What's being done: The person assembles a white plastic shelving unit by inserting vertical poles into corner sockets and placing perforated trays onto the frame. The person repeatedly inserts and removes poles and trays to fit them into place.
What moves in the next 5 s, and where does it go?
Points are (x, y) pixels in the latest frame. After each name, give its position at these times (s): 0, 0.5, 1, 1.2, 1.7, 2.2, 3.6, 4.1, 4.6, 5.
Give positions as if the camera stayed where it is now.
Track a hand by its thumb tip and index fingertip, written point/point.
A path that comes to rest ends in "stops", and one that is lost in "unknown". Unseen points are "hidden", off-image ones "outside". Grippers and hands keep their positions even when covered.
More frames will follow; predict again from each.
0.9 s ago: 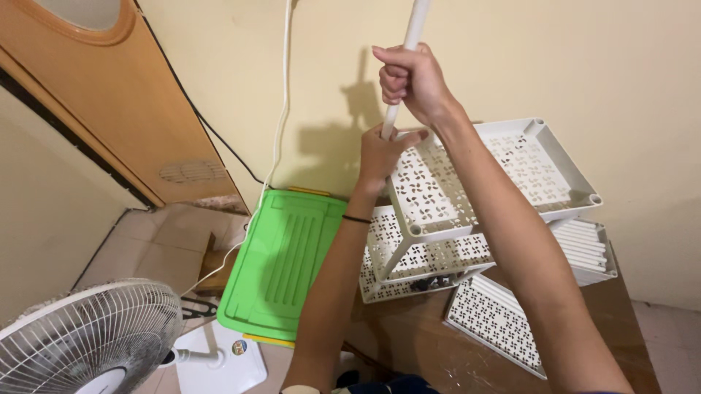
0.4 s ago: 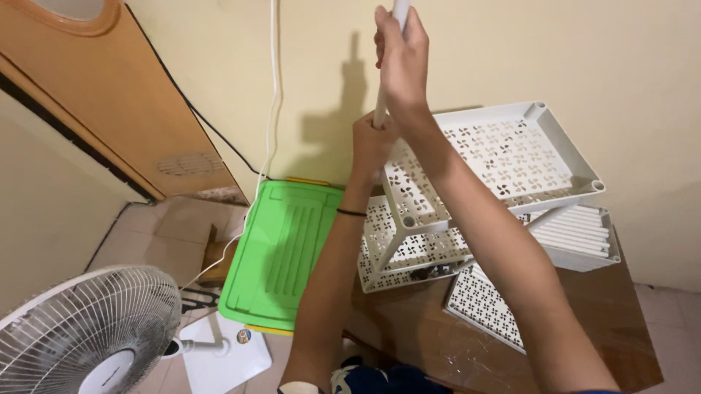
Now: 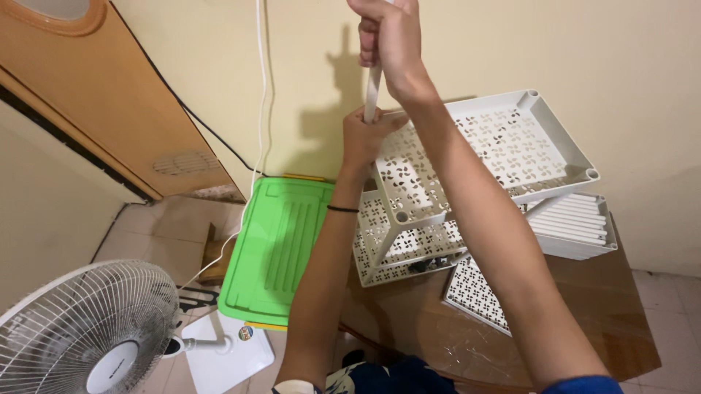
left hand: (404, 117)/(380, 126) (391, 117)/(387, 117) (388, 129)/(382, 113) (394, 130)/(380, 115) (389, 127)/(380, 117) (396, 126)/(381, 126) stops
right hand: outside/(381, 29) (359, 17)/(369, 31) (356, 3)/(373, 47) (361, 13)/(398, 47) (374, 16)/(374, 22) (370, 1)/(380, 36) (353, 23)/(395, 49) (374, 5)/(369, 40) (379, 0)/(382, 34) outside/(397, 32)

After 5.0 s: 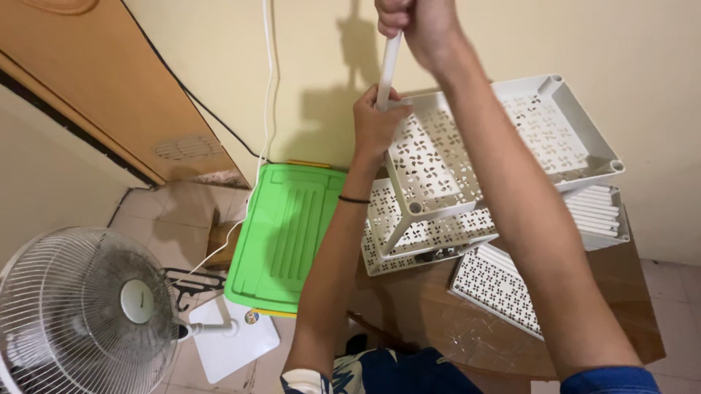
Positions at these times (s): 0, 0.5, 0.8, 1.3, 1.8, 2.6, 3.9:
white plastic pole: (393, 39) (390, 41) (392, 38) (393, 39) (387, 45) (395, 25) (398, 24)
right hand: outside/(413, 4) outside/(387, 14) outside/(415, 12) (371, 8)/(379, 16) (370, 4)/(404, 28) outside outside

